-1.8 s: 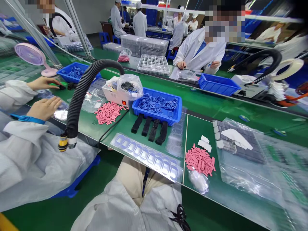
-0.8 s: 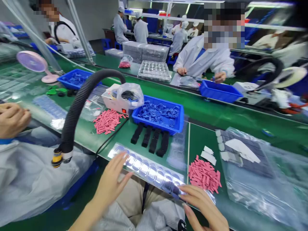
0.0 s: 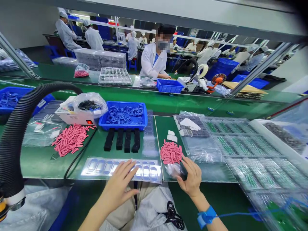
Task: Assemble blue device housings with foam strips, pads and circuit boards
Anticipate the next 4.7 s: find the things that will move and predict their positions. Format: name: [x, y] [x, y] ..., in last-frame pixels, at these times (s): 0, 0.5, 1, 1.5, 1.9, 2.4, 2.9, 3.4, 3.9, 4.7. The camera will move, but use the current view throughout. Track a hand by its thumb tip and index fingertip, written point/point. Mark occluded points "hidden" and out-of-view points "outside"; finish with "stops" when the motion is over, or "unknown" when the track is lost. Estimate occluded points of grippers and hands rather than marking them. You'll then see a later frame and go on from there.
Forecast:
left hand: [137, 189]/[138, 168] [151, 179]/[155, 166] [151, 174]/[153, 159] [142, 179]/[142, 160] [140, 175]/[141, 158] [115, 176]/[115, 157] [106, 174]/[104, 159] [120, 190]/[125, 177] [148, 162]/[149, 151] [132, 192]/[135, 181]
right hand: [178, 174]/[182, 161] [176, 175]/[181, 161] [183, 177]/[183, 164] [180, 172]/[182, 162] [180, 171]/[181, 161] [181, 171]/[181, 162] [142, 156]/[145, 154] [143, 154]/[145, 144] [152, 152]/[146, 146] [137, 149]/[142, 153]

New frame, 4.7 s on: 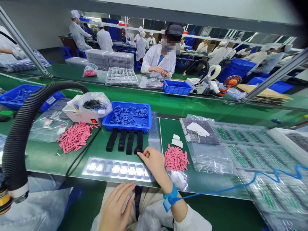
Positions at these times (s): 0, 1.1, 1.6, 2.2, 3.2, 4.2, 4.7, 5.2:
dark rectangular display glass: [139, 152] [164, 225] [166, 196] [175, 203] [171, 195] [165, 204] [170, 213] [173, 211]
left hand: [132, 197]/[135, 186] [161, 230]/[167, 220] [166, 199]/[172, 193] [179, 216]/[182, 198] [173, 202]/[170, 189] [159, 199]/[171, 194] [167, 213]/[179, 208] [178, 223]/[179, 206]
right hand: [139, 152]/[144, 157] [176, 165]/[185, 157] [180, 173]/[182, 170] [182, 195]/[181, 200] [188, 205]/[186, 210] [165, 210]/[162, 194] [183, 223]/[181, 211] [181, 199]/[179, 206]

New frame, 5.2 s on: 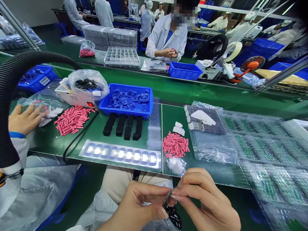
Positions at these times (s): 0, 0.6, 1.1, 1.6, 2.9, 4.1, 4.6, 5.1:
dark rectangular display glass: [167, 199] [169, 203] [170, 206] [159, 182] hidden hidden hidden hidden
left hand: [170, 214]/[174, 194] [172, 219]/[173, 196] [176, 221]/[176, 200] [163, 191]/[161, 175] unknown
right hand: [177, 187]/[174, 194] [179, 192]/[177, 199] [181, 194]/[179, 202] [187, 193]/[186, 200] unknown

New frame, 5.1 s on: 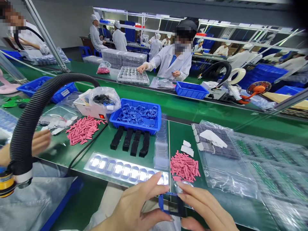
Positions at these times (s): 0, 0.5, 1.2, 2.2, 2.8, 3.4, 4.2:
dark rectangular display glass: hidden [169, 202] [158, 187] [154, 194] [166, 192] outside outside
blue plastic device housing: [169, 205] [169, 202] [158, 187] [154, 195] [167, 193] outside outside
small white pad: hidden hidden hidden [185, 144] [176, 179] [178, 218] [176, 220]
left hand: [164, 217]/[158, 176] [167, 217]/[161, 175] [156, 193]/[157, 178] [150, 194]/[158, 185] [159, 187]/[175, 188] outside outside

